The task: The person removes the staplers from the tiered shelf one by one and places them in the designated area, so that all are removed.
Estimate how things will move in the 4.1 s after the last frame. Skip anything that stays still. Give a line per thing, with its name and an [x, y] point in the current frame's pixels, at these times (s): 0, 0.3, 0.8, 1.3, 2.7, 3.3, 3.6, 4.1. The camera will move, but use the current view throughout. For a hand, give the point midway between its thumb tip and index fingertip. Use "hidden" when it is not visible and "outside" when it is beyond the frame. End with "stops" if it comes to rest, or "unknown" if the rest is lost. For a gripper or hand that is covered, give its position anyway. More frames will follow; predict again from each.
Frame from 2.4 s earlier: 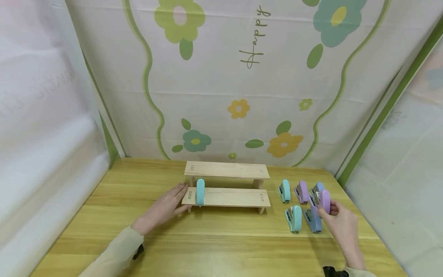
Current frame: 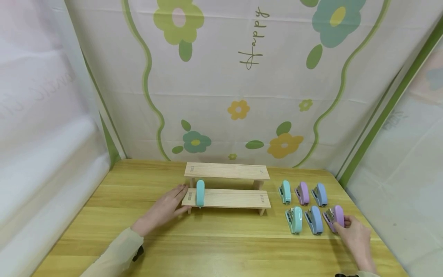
right hand: [342, 223] [342, 223] [342, 224] [342, 225] [332, 203] [297, 197] [276, 196] [251, 197]

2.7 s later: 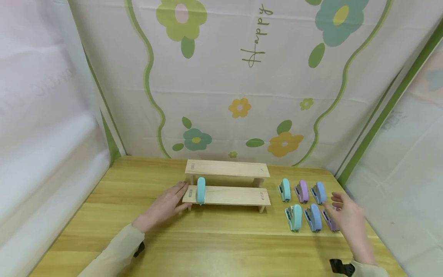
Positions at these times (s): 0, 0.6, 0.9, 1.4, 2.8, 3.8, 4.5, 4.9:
teal mini stapler: [201, 190] [201, 190] [201, 190] [201, 190] [201, 191] [205, 189] [213, 188] [227, 187]
right hand: [331, 201] [297, 195] [277, 194] [252, 195] [202, 194] [206, 194] [214, 192] [229, 192]

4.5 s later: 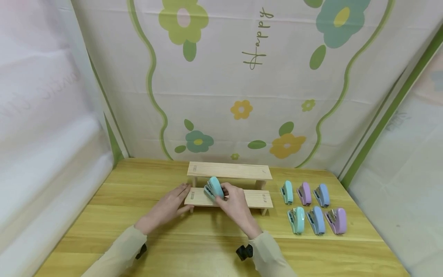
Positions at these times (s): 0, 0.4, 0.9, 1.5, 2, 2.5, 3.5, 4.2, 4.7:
teal mini stapler: [215, 189] [228, 189] [249, 191] [276, 193] [302, 196] [321, 201] [356, 207] [361, 213] [360, 217]
right hand: [216, 193] [230, 194] [252, 197] [281, 199] [307, 203] [327, 209] [364, 216] [370, 221] [368, 224]

